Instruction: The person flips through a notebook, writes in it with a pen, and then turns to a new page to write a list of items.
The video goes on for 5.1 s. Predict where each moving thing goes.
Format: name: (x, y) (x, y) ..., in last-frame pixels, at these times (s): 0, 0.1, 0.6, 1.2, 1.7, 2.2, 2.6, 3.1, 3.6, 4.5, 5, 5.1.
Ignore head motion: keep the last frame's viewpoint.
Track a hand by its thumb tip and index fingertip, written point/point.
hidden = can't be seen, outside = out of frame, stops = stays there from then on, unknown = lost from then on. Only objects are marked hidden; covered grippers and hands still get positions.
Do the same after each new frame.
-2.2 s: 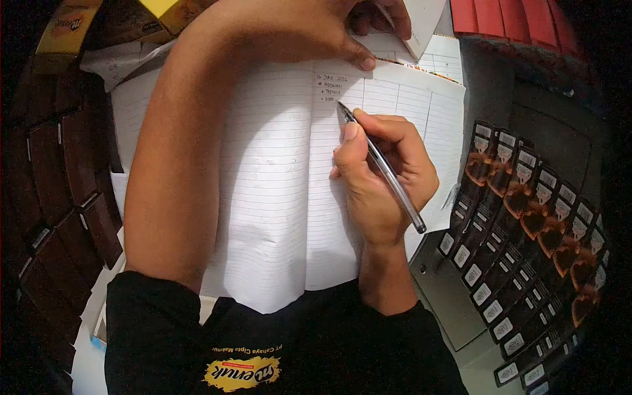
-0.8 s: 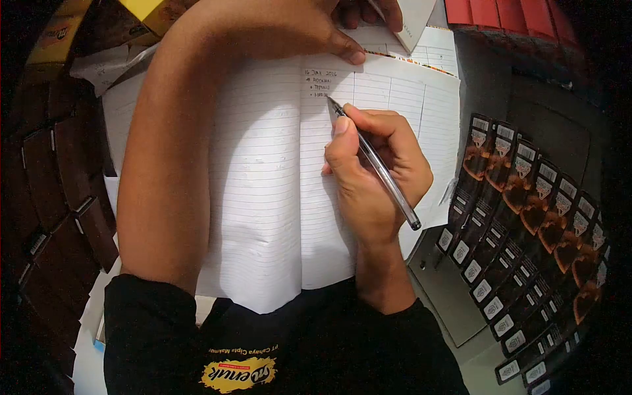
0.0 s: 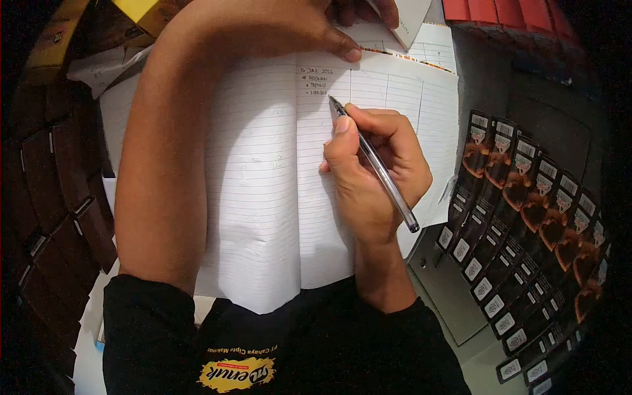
clear ballpoint pen with black tip: (373, 163) (373, 162) (374, 160) (376, 163) (356, 171) stops
right hand: (335, 125)/(343, 114) (333, 126)/(345, 114) (334, 125)/(345, 115) (337, 126)/(349, 113) (318, 136)/(330, 119) (322, 134)/(327, 117) (323, 134)/(328, 117) (320, 140)/(333, 121) (321, 139)/(334, 122) (326, 133)/(333, 116) stops

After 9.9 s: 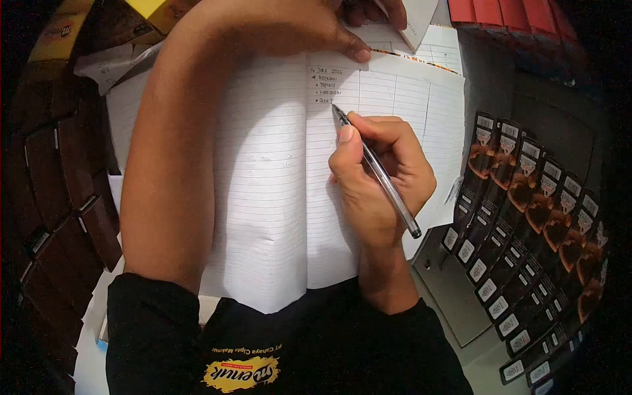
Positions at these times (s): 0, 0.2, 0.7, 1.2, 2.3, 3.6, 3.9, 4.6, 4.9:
clear ballpoint pen with black tip: (376, 170) (377, 167) (378, 170) (378, 170) (382, 168) (364, 174) (363, 173) (370, 175) (369, 176)
right hand: (340, 134)/(349, 122) (342, 132)/(351, 121) (346, 130)/(353, 120) (343, 132)/(351, 122) (350, 129)/(356, 120) (325, 142)/(336, 129) (327, 141)/(337, 130) (331, 141)/(343, 128) (331, 140)/(343, 127)

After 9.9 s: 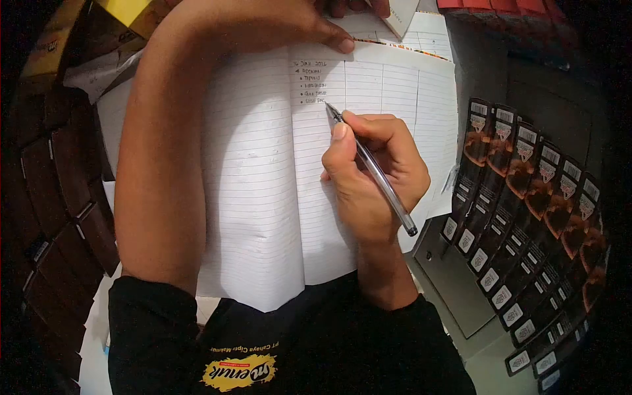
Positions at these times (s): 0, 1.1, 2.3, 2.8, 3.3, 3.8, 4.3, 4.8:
clear ballpoint pen with black tip: (371, 169) (375, 170) (354, 172) (361, 175) stops
right hand: (331, 133)/(341, 122) (336, 133)/(348, 122) (311, 133)/(323, 123) (317, 138)/(331, 126) stops

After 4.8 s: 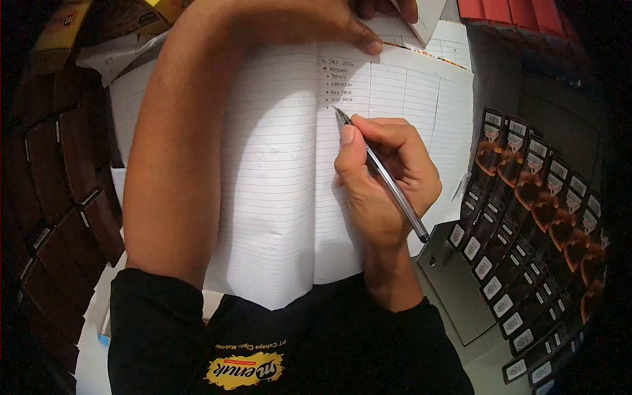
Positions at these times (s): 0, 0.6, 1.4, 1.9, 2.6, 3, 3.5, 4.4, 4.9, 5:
right hand: (341, 135)/(353, 125) (342, 135)/(353, 127) (342, 134)/(354, 127) (344, 136)/(356, 130) (338, 148)/(350, 133) (337, 145)/(349, 133) (342, 148)/(356, 136) (340, 142)/(352, 132) stops

